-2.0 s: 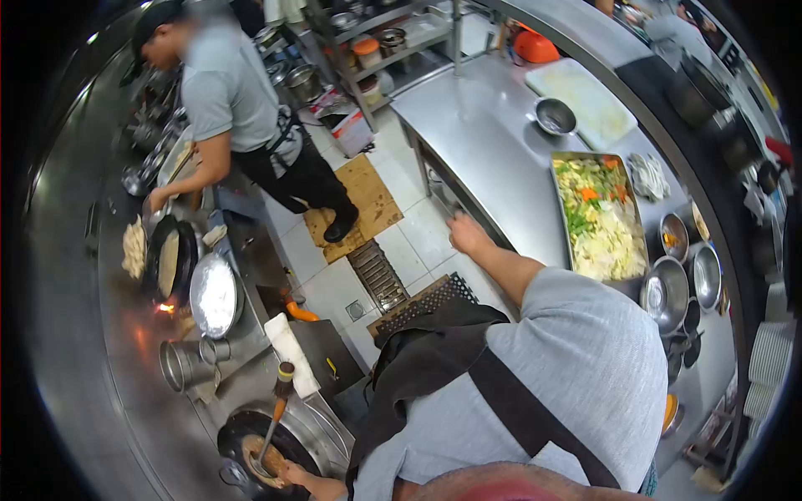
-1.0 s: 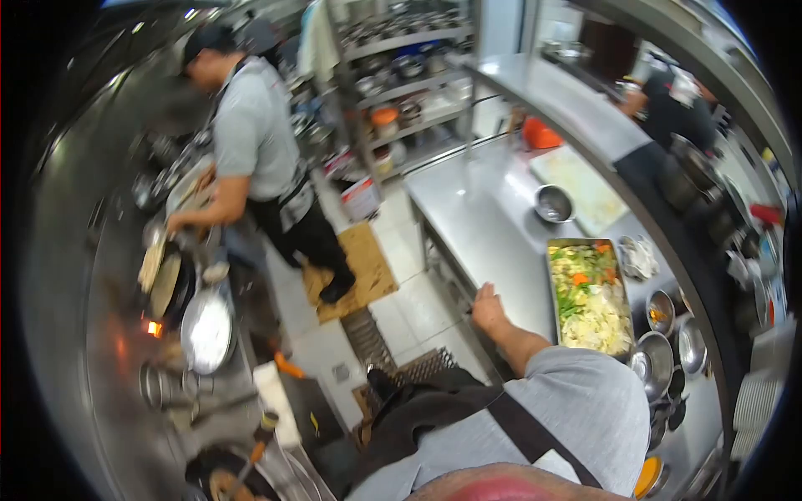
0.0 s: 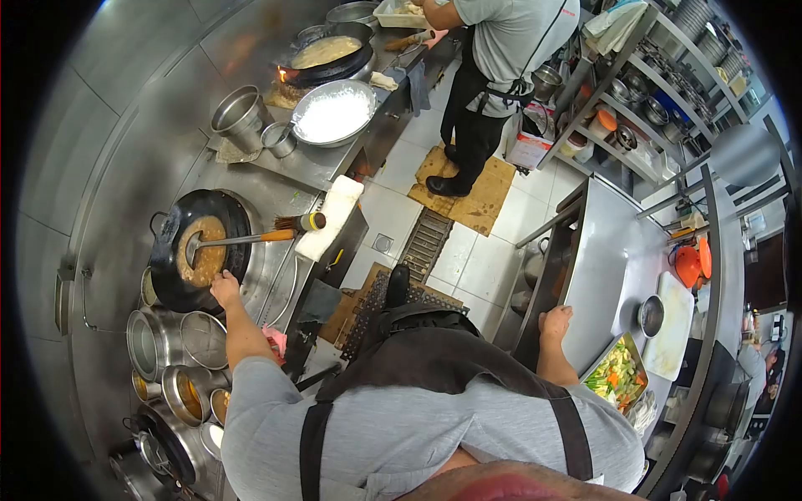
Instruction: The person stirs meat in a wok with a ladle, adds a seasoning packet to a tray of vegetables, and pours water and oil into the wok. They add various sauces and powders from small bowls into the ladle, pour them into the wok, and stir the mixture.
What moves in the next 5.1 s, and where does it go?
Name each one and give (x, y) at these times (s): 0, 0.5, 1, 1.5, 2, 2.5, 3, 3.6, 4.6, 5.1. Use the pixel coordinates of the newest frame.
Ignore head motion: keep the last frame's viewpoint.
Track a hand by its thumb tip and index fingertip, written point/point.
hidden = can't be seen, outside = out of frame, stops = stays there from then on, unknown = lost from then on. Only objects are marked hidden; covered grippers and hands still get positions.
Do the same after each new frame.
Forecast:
long steel ladle with wooden handle: (236, 240) (236, 240) (236, 240) (236, 240) (212, 239) (224, 230) (222, 231) (226, 223) (227, 233) (231, 219)
left hand: (225, 269)/(221, 275) (226, 269)/(223, 275) (224, 273)/(222, 277) (221, 273)/(222, 279) (217, 278)/(218, 282) (218, 278)/(217, 276) (219, 278)/(217, 275) (240, 300)/(239, 292) (247, 299)/(247, 291) (259, 290)/(260, 281)
right hand: (545, 316)/(564, 308) (545, 315)/(562, 307) (539, 304)/(549, 301) (289, 254)/(276, 238) (226, 264)/(220, 252) (240, 251)/(229, 240) (241, 253)/(229, 241) (237, 252)/(236, 243) (255, 222)/(234, 223) (251, 244)/(239, 232)

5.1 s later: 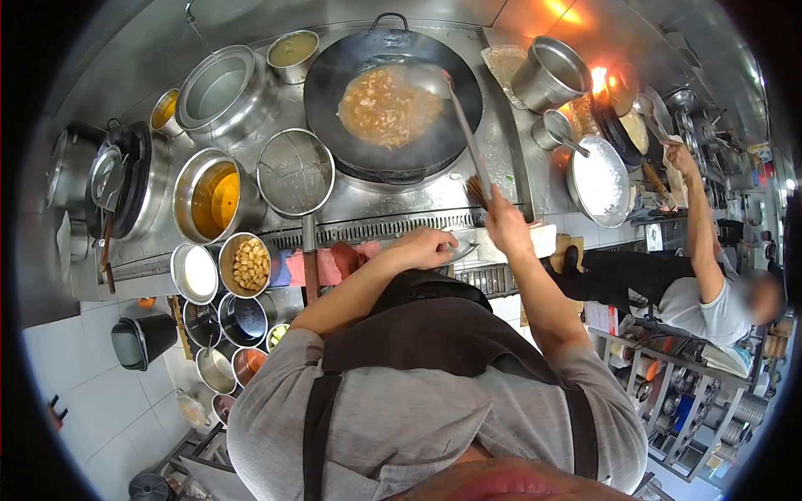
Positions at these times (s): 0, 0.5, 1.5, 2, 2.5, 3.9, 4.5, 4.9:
long steel ladle with wooden handle: (467, 135) (433, 136) (482, 126) (532, 146) (487, 154) (518, 177) (446, 187) (485, 178)
left hand: (449, 255)/(453, 245) (434, 253)/(439, 242) (459, 255)/(462, 243) (489, 273)/(488, 262) (435, 326)/(429, 324) (381, 413)/(377, 410) (370, 386)/(369, 382) (377, 405)/(376, 401)
right hand: (491, 213)/(493, 187) (480, 223)/(479, 189) (523, 215)/(524, 183) (549, 231)/(549, 222) (529, 228)/(524, 213) (532, 254)/(537, 236) (503, 242)/(497, 219) (524, 249)/(525, 227)

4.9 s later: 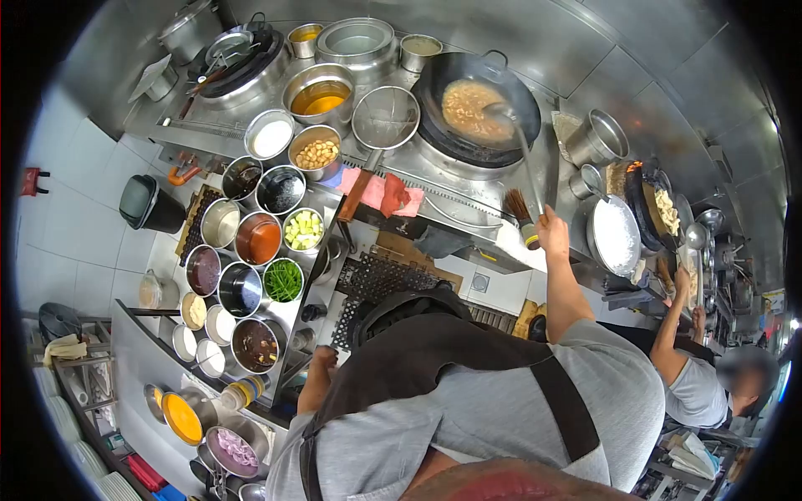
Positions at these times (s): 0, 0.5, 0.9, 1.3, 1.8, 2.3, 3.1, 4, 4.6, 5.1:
rectangular metal tray of chopped vegetables: hidden outside outside outside outside outside (369, 498) stops
left hand: (335, 360)/(336, 356) (344, 346)/(341, 347) (335, 342)/(335, 343) (339, 371)/(342, 370) (387, 500)/(385, 498) (373, 476)/(372, 477) outside outside outside outside
right hand: (540, 223)/(546, 208) (551, 254)/(556, 245) (512, 212)/(510, 202) (375, 275)/(366, 273) (354, 267)/(346, 270) (355, 255)/(351, 259) (341, 314)/(341, 311) (331, 340)/(333, 336) (311, 335)/(313, 334) (352, 283)/(354, 282)

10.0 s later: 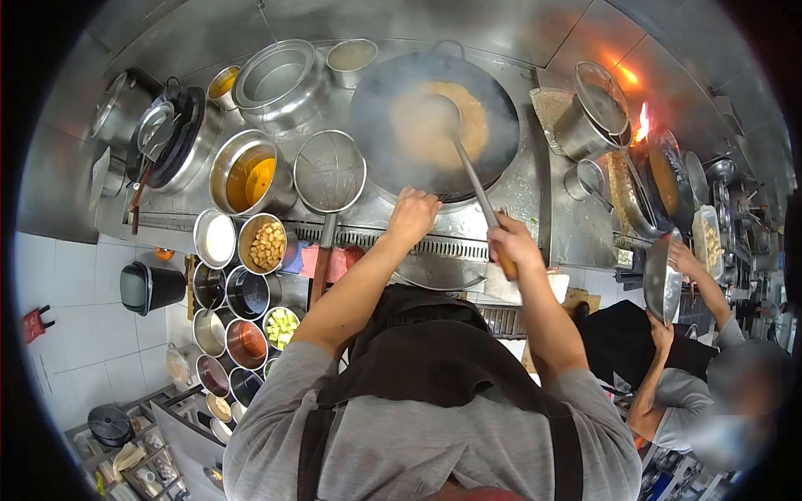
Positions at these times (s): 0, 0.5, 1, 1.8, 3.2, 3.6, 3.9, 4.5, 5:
long steel ladle with wooden handle: (471, 173) (468, 147) (515, 162) (500, 138) (511, 165) (532, 153) (524, 136) (482, 170) (480, 167)
left hand: (439, 205)/(432, 206) (371, 242)/(369, 229) (363, 266)/(345, 259) (363, 265)/(346, 257) (422, 180)/(429, 153) (427, 432)/(445, 448) (339, 284)/(342, 268) (379, 336)/(381, 335) (543, 443)/(596, 442)
right hand: (491, 234)/(486, 219) (496, 205)/(494, 180) (545, 231)/(543, 204) (562, 182)/(566, 173) (585, 230)/(587, 215) (578, 219)/(583, 206) (546, 219)/(549, 193) (504, 224)/(496, 211) (512, 228)/(514, 205)

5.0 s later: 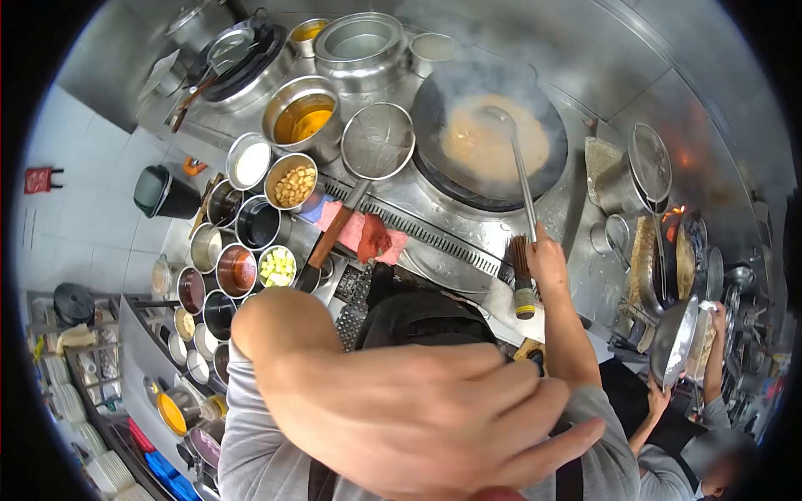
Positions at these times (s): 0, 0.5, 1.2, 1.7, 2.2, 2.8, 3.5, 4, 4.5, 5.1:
long steel ladle with wooden handle: (521, 175) (542, 187) (517, 185) (543, 200) (549, 229) (594, 244) (562, 275) (557, 271) (508, 281) (420, 307)
left hand: (522, 423)/(589, 427) (376, 289)/(368, 295) (365, 321)/(364, 316) (391, 251)/(392, 238) (469, 181)/(487, 155) (522, 431)/(540, 431) (367, 329)/(368, 337) (360, 342)/(355, 350) (325, 397)/(331, 395) (321, 396)/(325, 398)
right hand: (531, 246)/(540, 226) (549, 254)/(553, 232) (525, 248)/(526, 227) (543, 266)/(547, 245) (556, 324)/(557, 294) (567, 327)/(583, 308) (539, 344)/(555, 325) (540, 335)/(549, 319) (482, 331)/(488, 321) (414, 353)/(422, 343)

